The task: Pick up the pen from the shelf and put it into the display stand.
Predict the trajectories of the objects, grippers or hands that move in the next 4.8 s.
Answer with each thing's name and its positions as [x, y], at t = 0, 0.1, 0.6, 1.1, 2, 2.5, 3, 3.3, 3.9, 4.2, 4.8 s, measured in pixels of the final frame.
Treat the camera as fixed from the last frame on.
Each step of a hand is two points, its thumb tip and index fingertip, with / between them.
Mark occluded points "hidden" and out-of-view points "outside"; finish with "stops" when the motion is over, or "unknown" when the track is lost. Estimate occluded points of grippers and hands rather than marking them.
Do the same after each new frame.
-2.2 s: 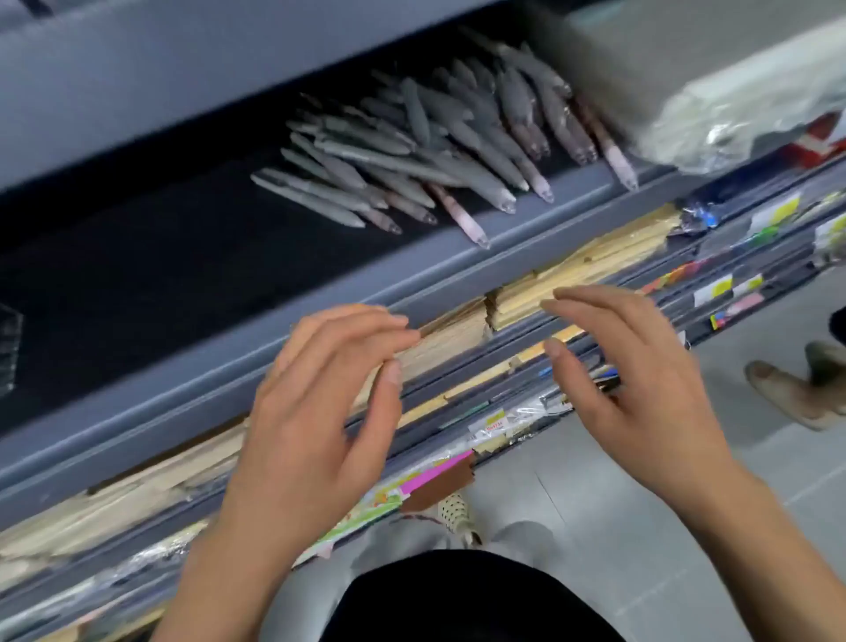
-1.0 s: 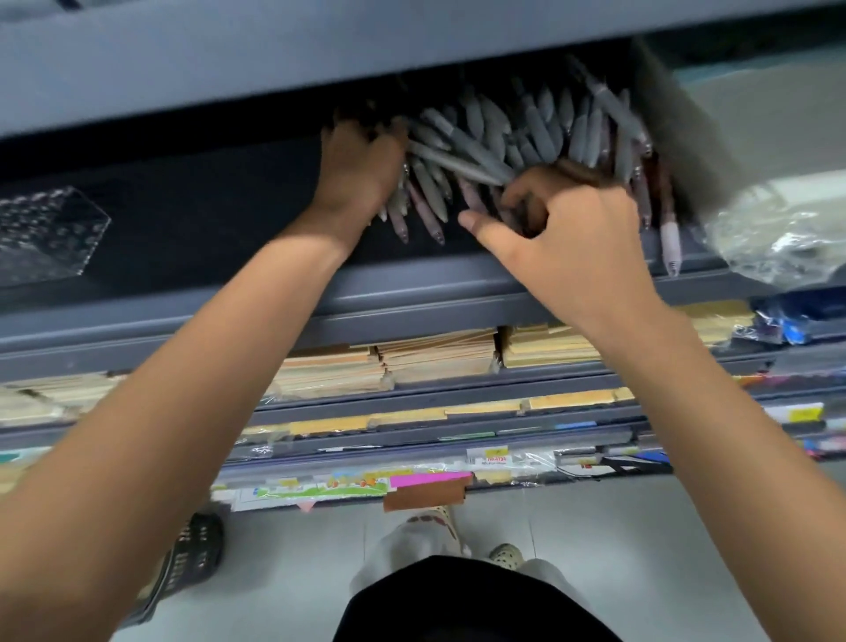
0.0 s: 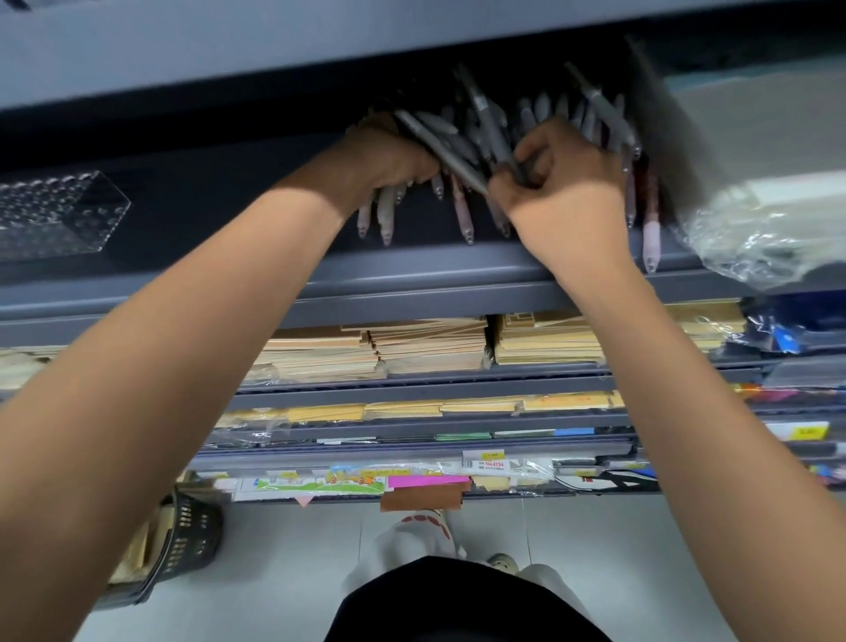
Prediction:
bunch of gray and pink pens: [383, 179] [360, 177] [341, 169] [319, 167] [311, 174] [178, 274] outside outside outside outside outside
gray pen: [489, 126] [489, 126] [496, 133] [497, 134] [549, 112] [454, 217] [19, 318] outside outside outside outside
left hand: [419, 172]/[438, 155] [395, 174]/[386, 186] [393, 180]/[354, 193] [326, 190]/[313, 196] [334, 193]/[330, 201] [246, 310]/[255, 287] outside outside outside outside outside
right hand: [502, 160]/[518, 157] [506, 164]/[519, 162] [507, 166]/[519, 166] [506, 164]/[518, 166] [552, 140]/[549, 140] [454, 258]/[460, 248] [6, 392]/[57, 370] outside outside outside outside

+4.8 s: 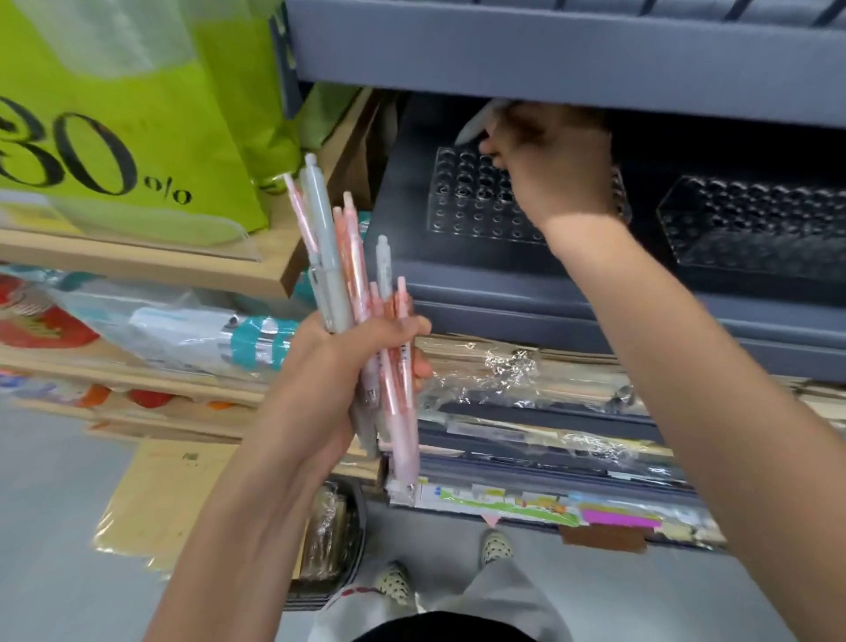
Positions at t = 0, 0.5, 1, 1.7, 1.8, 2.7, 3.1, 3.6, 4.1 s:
bunch of gray and pink pens: [358, 320] [326, 325] [340, 336] [383, 331] [382, 329] [401, 336] [462, 339] [535, 323] [501, 320]
gray pen: [489, 116] [452, 123] stops
pink pen: hidden hidden [373, 377] [420, 374] [419, 372] [437, 381] [548, 313] [795, 190] [747, 157]
gray pen: hidden hidden hidden [428, 288] [428, 286] [442, 292] [506, 300] [579, 283] [550, 286]
pink pen: hidden hidden hidden hidden hidden hidden [489, 402] [562, 387] [524, 377]
left hand: [427, 332]/[423, 319] [384, 332]/[395, 325] [395, 347]/[399, 332] [434, 334]/[444, 319] [433, 331]/[444, 319] [453, 330]/[462, 331] [516, 340]/[514, 337] [592, 322]/[587, 323] [562, 305]/[538, 301]
right hand: [512, 127]/[473, 144] [459, 122]/[461, 118] [454, 161]/[453, 177] [444, 237]/[435, 255] [446, 234]/[437, 249] [449, 297]/[452, 308] [600, 236]/[584, 259] [796, 188]/[791, 189] [780, 161]/[739, 161]

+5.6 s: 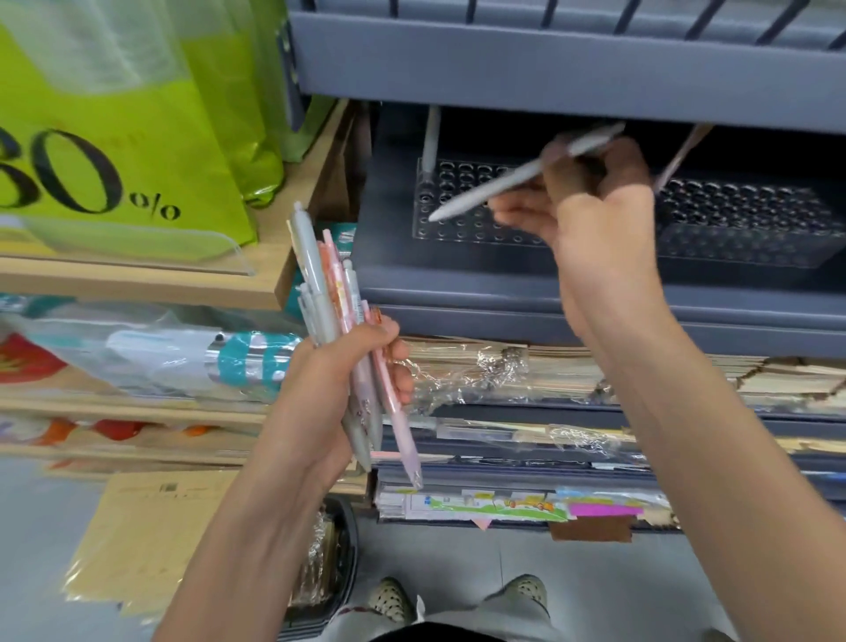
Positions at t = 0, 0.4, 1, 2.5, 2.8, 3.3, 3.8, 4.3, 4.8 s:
bunch of gray and pink pens: [350, 344] [331, 345] [328, 361] [551, 335] [540, 335] [500, 347] [459, 352] [401, 351] [352, 356]
gray pen: [526, 172] [470, 139] [427, 153] stops
pink pen: [391, 397] [365, 400] [360, 410] [634, 289] [766, 167] [674, 180] [687, 169] [681, 174] [681, 174]
gray pen: hidden hidden hidden hidden [569, 356] [528, 359] [488, 370] [454, 357] [445, 279]
gray pen: hidden hidden hidden hidden hidden hidden hidden [429, 376] [380, 377]
left hand: [399, 327]/[392, 329] [383, 335]/[372, 338] [388, 342]/[384, 344] [614, 338]/[607, 355] [596, 330]/[590, 340] [553, 335]/[529, 336] [510, 351]/[512, 369] [457, 345]/[469, 337] [409, 347]/[418, 353]
right hand: [552, 151]/[559, 156] [473, 140]/[471, 147] [424, 133]/[435, 137] [636, 288]/[621, 289] [809, 186]/[793, 166] [698, 148]/[686, 158] [680, 155]/[672, 179] [457, 293]/[463, 314] [439, 286]/[434, 271]

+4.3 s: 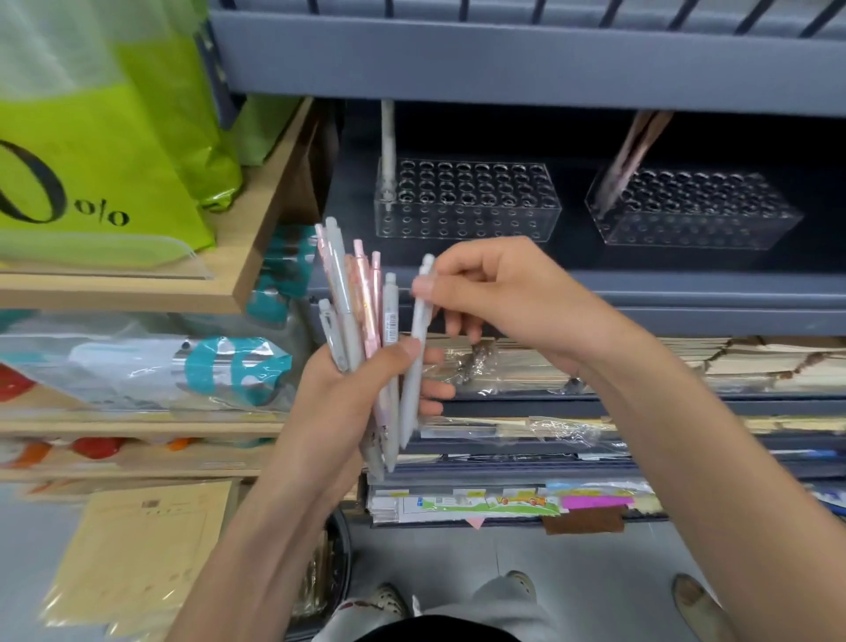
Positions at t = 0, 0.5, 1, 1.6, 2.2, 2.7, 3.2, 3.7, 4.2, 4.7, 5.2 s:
bunch of gray and pink pens: [361, 347] [315, 355] [297, 372] [292, 375] [338, 352] [337, 348] [308, 356] [293, 368] [289, 373] stops
gray pen: [416, 351] [404, 274] [412, 142] [386, 152] [385, 157] [385, 157] [385, 157] hidden hidden hidden hidden
gray pen: [390, 371] [344, 375] [322, 398] [323, 398] [385, 373] [416, 272] [430, 149] [392, 160] [387, 163] stops
pink pen: hidden hidden hidden hidden hidden [364, 346] [338, 354] [328, 365] [321, 371] [325, 373] [333, 375]
left hand: [418, 339]/[428, 330] [372, 343]/[381, 350] [337, 353]/[336, 374] [335, 356]/[338, 367] [376, 327]/[394, 336] [380, 327]/[386, 331] [345, 340]/[351, 344] [331, 355]/[332, 345] [323, 363]/[328, 371] [323, 363]/[332, 356] [323, 363]/[339, 358]
right hand: [415, 288]/[424, 308] [398, 282]/[393, 267] [422, 118]/[425, 133] [385, 131]/[407, 128] [394, 297]/[400, 303] [402, 287]/[401, 285] [440, 154]/[440, 141] [394, 160]/[400, 154] [388, 167]/[396, 162] [392, 170]/[400, 164] [395, 177]/[397, 172]

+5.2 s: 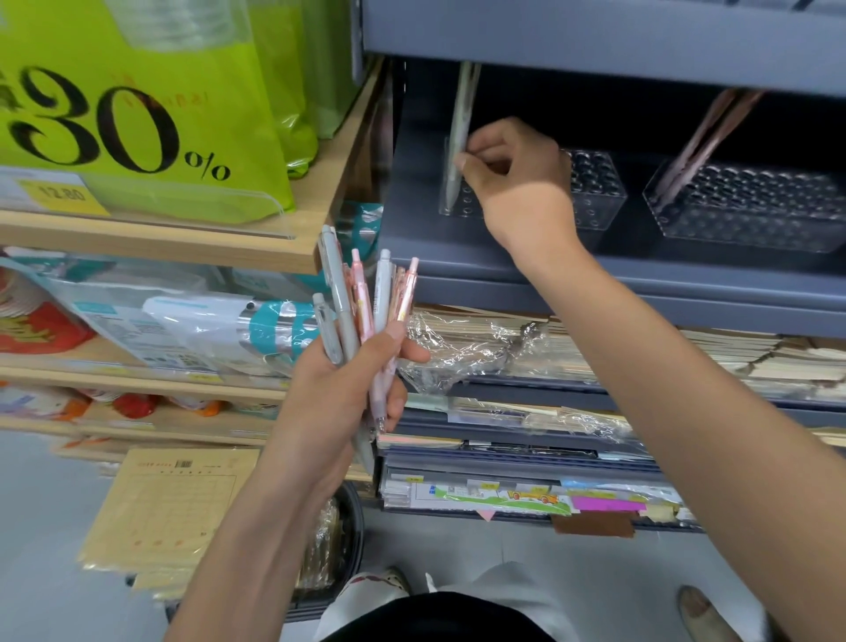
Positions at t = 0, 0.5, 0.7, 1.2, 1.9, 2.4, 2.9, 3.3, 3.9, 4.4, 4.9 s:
bunch of gray and pink pens: [364, 338] [416, 329] [469, 322] [582, 301] [573, 301] [551, 302] [538, 290] [448, 311] [413, 317] [410, 323] [395, 320]
pink pen: [399, 339] [455, 329] [527, 310] [683, 234] [709, 161] [694, 170] [717, 160] [717, 160] hidden hidden hidden
gray pen: hidden [438, 323] [492, 308] [601, 296] [594, 302] [576, 304] [576, 304] [536, 273] [549, 114] [477, 121] [479, 125]
pink pen: hidden hidden hidden hidden hidden hidden [563, 290] [469, 308] [443, 314] [442, 323] [429, 316]
pink pen: hidden hidden hidden hidden hidden hidden hidden [453, 281] [415, 286] [419, 296] [404, 292]
left hand: [395, 324]/[406, 322] [460, 316]/[469, 316] [509, 299]/[526, 323] [628, 290]/[630, 326] [606, 287]/[611, 305] [591, 293]/[582, 299] [582, 287]/[602, 288] [488, 309]/[505, 335] [441, 304]/[450, 328] [429, 315]/[454, 343] [414, 311]/[444, 330]
right hand: [464, 155]/[466, 150] [467, 253]/[476, 279] [555, 238]/[547, 260] [683, 224]/[679, 221] [722, 154]/[722, 150] [708, 160]/[705, 157] [599, 251]/[588, 254] [557, 231]/[555, 227] [578, 96]/[586, 99] [481, 87]/[482, 105] [501, 141]/[500, 147]

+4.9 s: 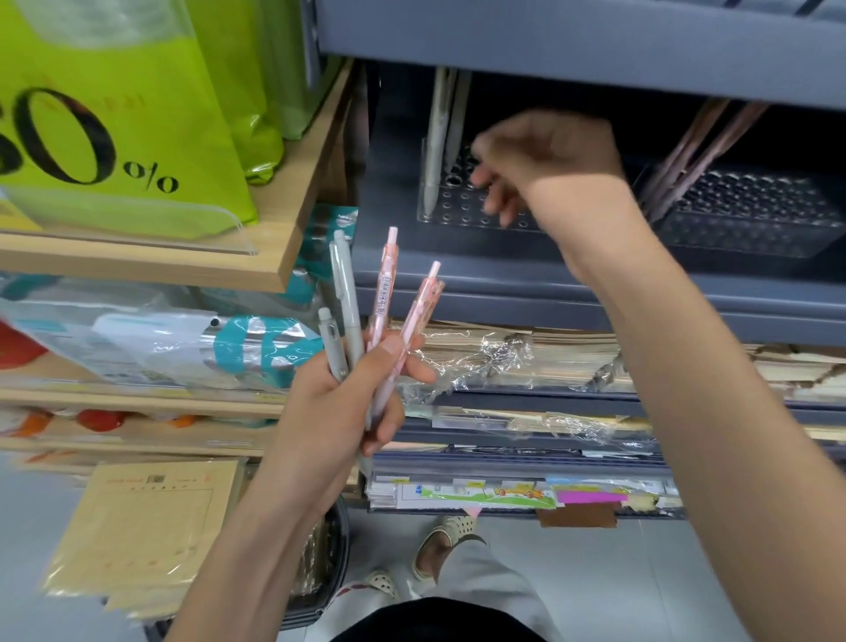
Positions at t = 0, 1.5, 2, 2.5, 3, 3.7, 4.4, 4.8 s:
bunch of gray and pink pens: [370, 344] [535, 320] [521, 326] [465, 343] [417, 349] [510, 326] [619, 338] [613, 348]
pink pen: [407, 340] [723, 173] [702, 175] stops
pink pen: [379, 314] [563, 293] [555, 302] [497, 318] [465, 323] [747, 224] [721, 151] [684, 160]
left hand: [390, 335]/[423, 352] [560, 307]/[563, 324] [546, 319]/[552, 334] [489, 333]/[498, 349] [454, 350]/[456, 357] [547, 317]/[562, 318] [649, 315]/[652, 313] [634, 327]/[625, 326]
right hand: [482, 147]/[480, 153] [733, 169]/[734, 158] [721, 164]/[715, 167] [739, 175]/[725, 165] [487, 292]/[479, 288] [715, 238]/[702, 232] [748, 141]/[721, 154] [701, 138]/[688, 133]

